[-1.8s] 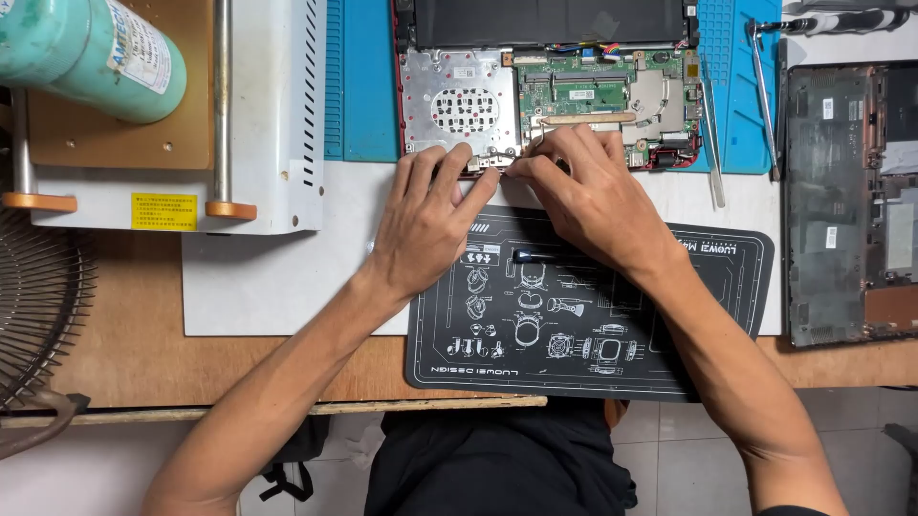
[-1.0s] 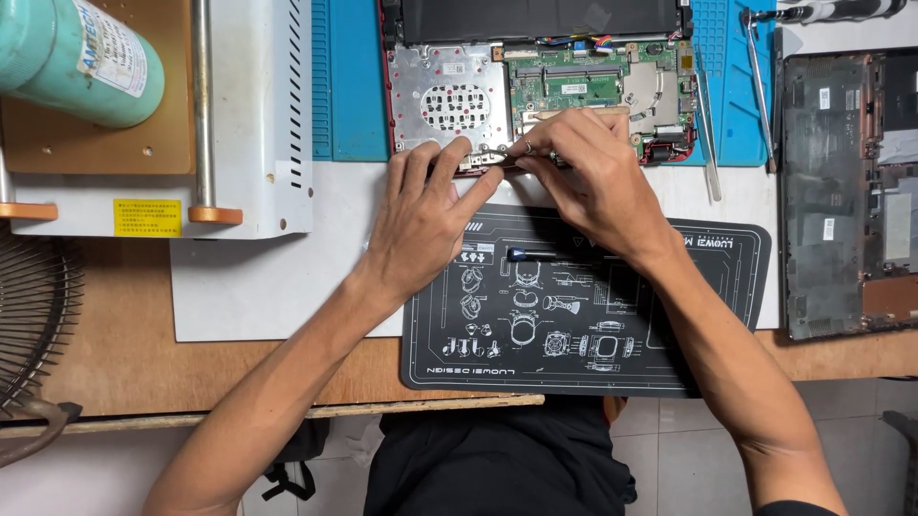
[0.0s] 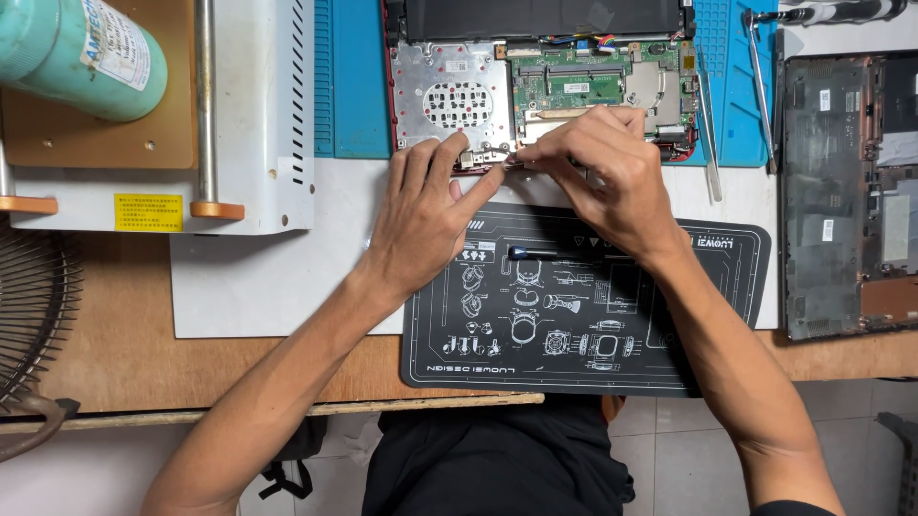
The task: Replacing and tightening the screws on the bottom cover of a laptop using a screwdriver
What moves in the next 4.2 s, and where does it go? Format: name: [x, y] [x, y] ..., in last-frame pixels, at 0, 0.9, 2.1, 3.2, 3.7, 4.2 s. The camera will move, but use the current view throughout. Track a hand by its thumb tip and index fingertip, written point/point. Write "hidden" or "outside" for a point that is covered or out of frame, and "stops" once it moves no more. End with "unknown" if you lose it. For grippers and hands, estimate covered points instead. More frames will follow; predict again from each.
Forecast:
thin black laptop cable: [516, 155] [515, 161] [503, 153] [526, 133] [525, 127] [528, 117]
left hand: [448, 180]/[495, 165] [464, 162]/[460, 152] [483, 169]/[476, 153] [471, 162]/[470, 146] [464, 164]/[467, 149] [472, 170]/[474, 142]
right hand: [529, 160]/[527, 156] [522, 187]/[528, 178] [505, 168]/[492, 162] [549, 130]/[543, 110] [551, 125]/[545, 108] [567, 112]/[560, 98]

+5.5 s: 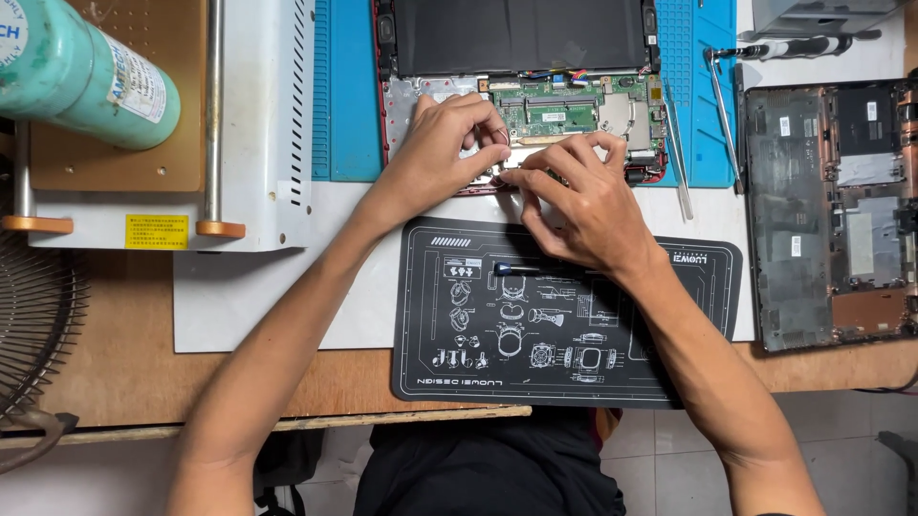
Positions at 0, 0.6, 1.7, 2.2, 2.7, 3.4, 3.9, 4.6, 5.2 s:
black screwdriver with blue cap: hidden hidden [594, 250] [743, 33] [730, 74] [717, 78] [587, 159] [581, 164] [572, 170]
left hand: [511, 150]/[499, 151] [516, 141]/[504, 141] [418, 78]/[436, 81] [415, 80]/[435, 82] [422, 87]/[440, 93] [428, 83]/[442, 89] [473, 226]/[467, 205] [481, 242]/[473, 231] [480, 231]/[469, 222]
right hand: [523, 193]/[510, 177] [523, 194]/[510, 173] [576, 263]/[567, 253] [806, 44]/[813, 33] [769, 57]/[782, 39] [744, 64]/[753, 52] [627, 134]/[635, 111] [625, 137]/[634, 114] [616, 146]/[626, 126]

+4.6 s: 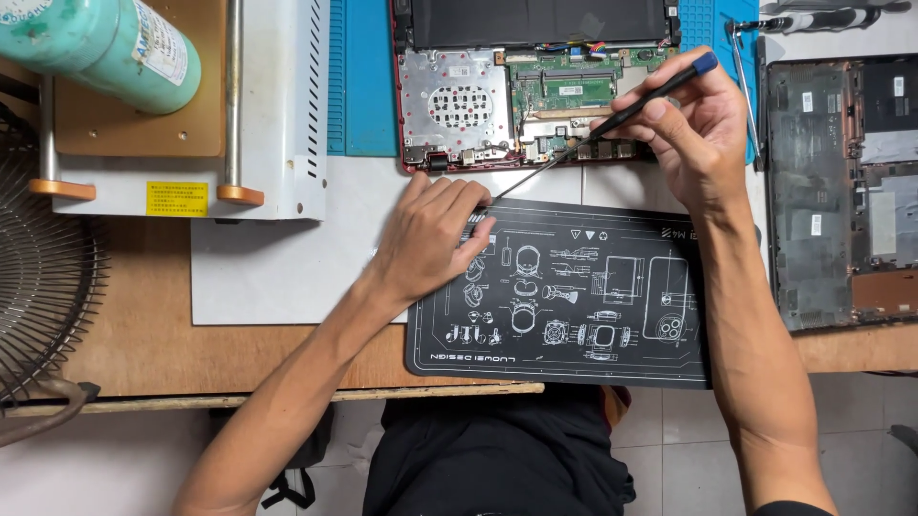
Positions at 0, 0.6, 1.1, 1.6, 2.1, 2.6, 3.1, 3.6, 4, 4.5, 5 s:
black screwdriver with blue cap: [601, 130] [593, 135] [601, 128] [595, 122] [588, 125] [583, 129] [584, 124] [583, 125] [582, 129] [589, 84] [455, 85]
tiny screw: hidden [475, 202] [476, 189] [457, 164] [457, 161] [456, 163] [453, 158] [452, 158] [451, 159] [443, 143] [398, 157]
left hand: [495, 217]/[487, 205] [495, 206]/[484, 196] [484, 194]/[478, 187] [447, 156]/[455, 177] [448, 156]/[451, 181] [452, 160]/[449, 180] [444, 152]/[444, 177] [443, 153]/[442, 179] [442, 153]/[441, 179] [378, 151]/[401, 146] [389, 174]/[392, 127]
right hand: [645, 106]/[654, 83] [635, 116]/[646, 96] [642, 110]/[657, 90] [650, 109]/[666, 90] [635, 118]/[654, 99] [630, 119]/[647, 102] [635, 116]/[651, 100] [634, 118]/[652, 101] [626, 125]/[649, 107] [641, 65]/[677, 34] [472, 80]/[512, 33]

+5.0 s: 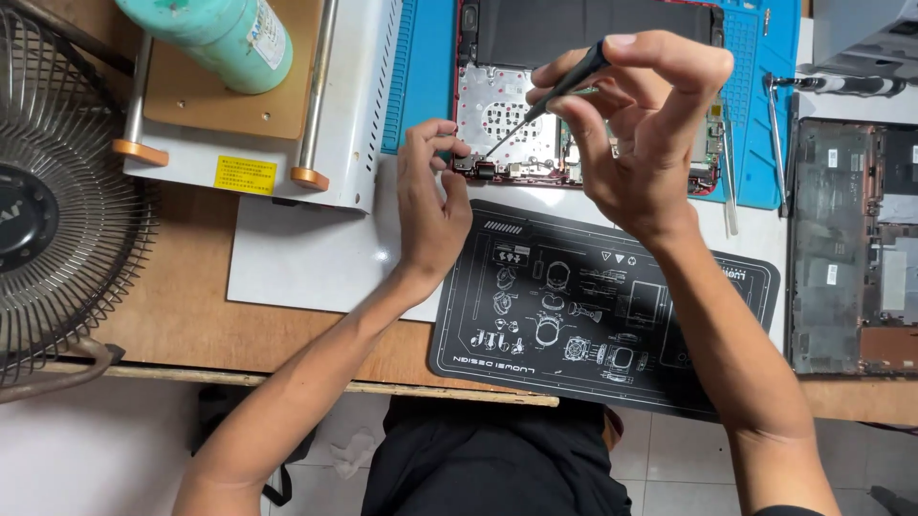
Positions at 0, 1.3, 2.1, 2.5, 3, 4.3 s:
black screwdriver with blue cap: [549, 100] [532, 114] [533, 117] [522, 108] [537, 118] [590, 223]
left hand: [442, 177]/[454, 133] [442, 183]/[458, 135] [446, 187]/[460, 136] [442, 186]/[459, 137] [452, 184]/[477, 141] [512, 210]/[522, 213]
right hand: [561, 98]/[620, 60] [509, 112]/[594, 65] [500, 124]/[575, 86] [535, 95]/[568, 76] [531, 102]/[579, 39] [594, 233]/[596, 221]

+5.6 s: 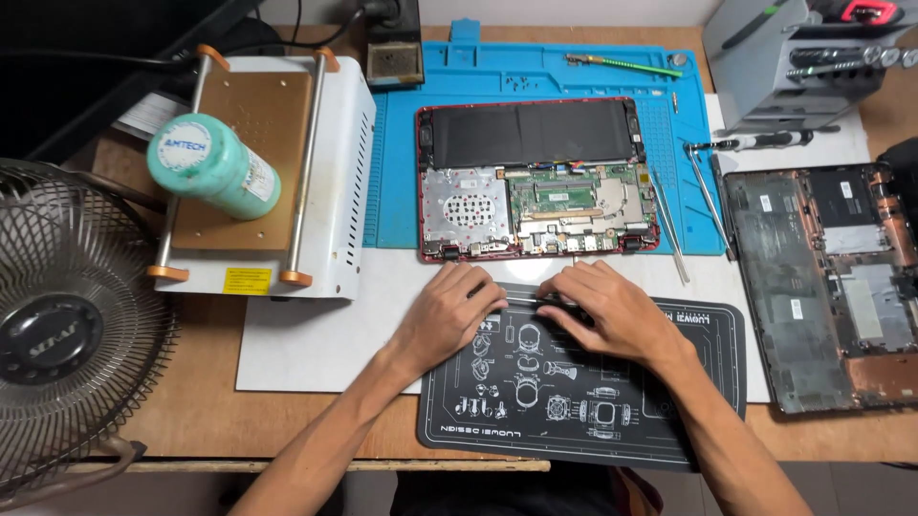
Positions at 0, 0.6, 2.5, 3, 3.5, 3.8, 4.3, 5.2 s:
black screwdriver with blue cap: [552, 301] [570, 311] stops
black laptop bottom cover: [832, 287] [832, 287] hidden [579, 179] [554, 200] [563, 204] [541, 175] [542, 154]
left hand: [505, 302]/[493, 303] [534, 318]/[525, 289] [580, 275]/[588, 275] [472, 195]/[504, 179] [480, 203]/[485, 196] [488, 214]/[490, 210] [473, 206]/[466, 190] [426, 174]/[426, 150]
right hand: [543, 308]/[543, 299] [551, 321]/[572, 306] unknown

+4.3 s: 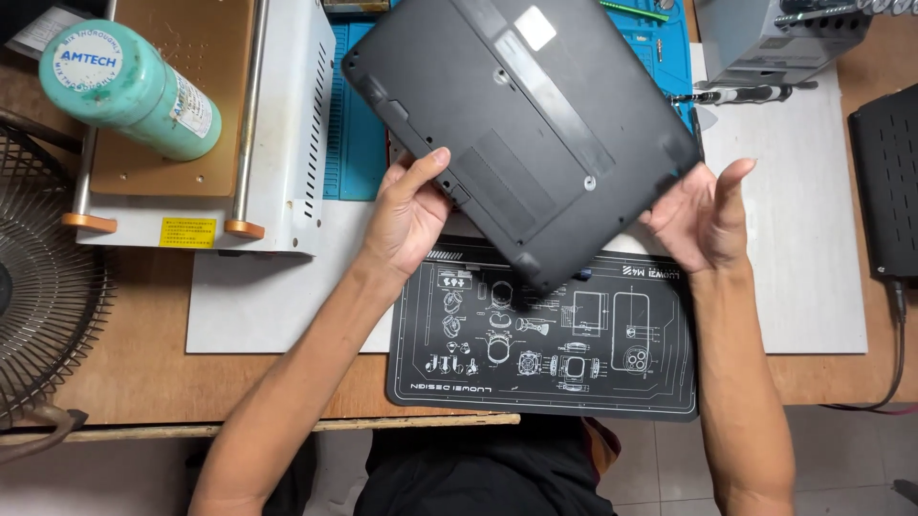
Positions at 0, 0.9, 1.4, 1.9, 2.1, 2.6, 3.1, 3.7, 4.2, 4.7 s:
black laptop bottom cover: [519, 126] [533, 107] [493, 80] [472, 93] [473, 94] [491, 101] [524, 110] [514, 122] stops
silver tweezers: [681, 198] [681, 198] [681, 198] [688, 171] [696, 163] [755, 168] [750, 176] stops
left hand: [447, 153]/[439, 135] [395, 114]/[394, 88] [384, 100]/[381, 73] [379, 110]/[373, 81] [378, 118]/[377, 93] [401, 129]/[388, 108] [408, 134]/[396, 116] [398, 141]/[380, 125] [400, 154]/[381, 165] [393, 145]/[381, 169]
right hand: [748, 161]/[652, 126] [697, 124]/[687, 82] [658, 201]/[669, 159] [654, 196]/[665, 161] [678, 193]/[680, 168] [748, 199]/[754, 185] [652, 169]/[660, 141] [639, 175]/[644, 143] [640, 174]/[648, 142] [628, 176]/[644, 141]

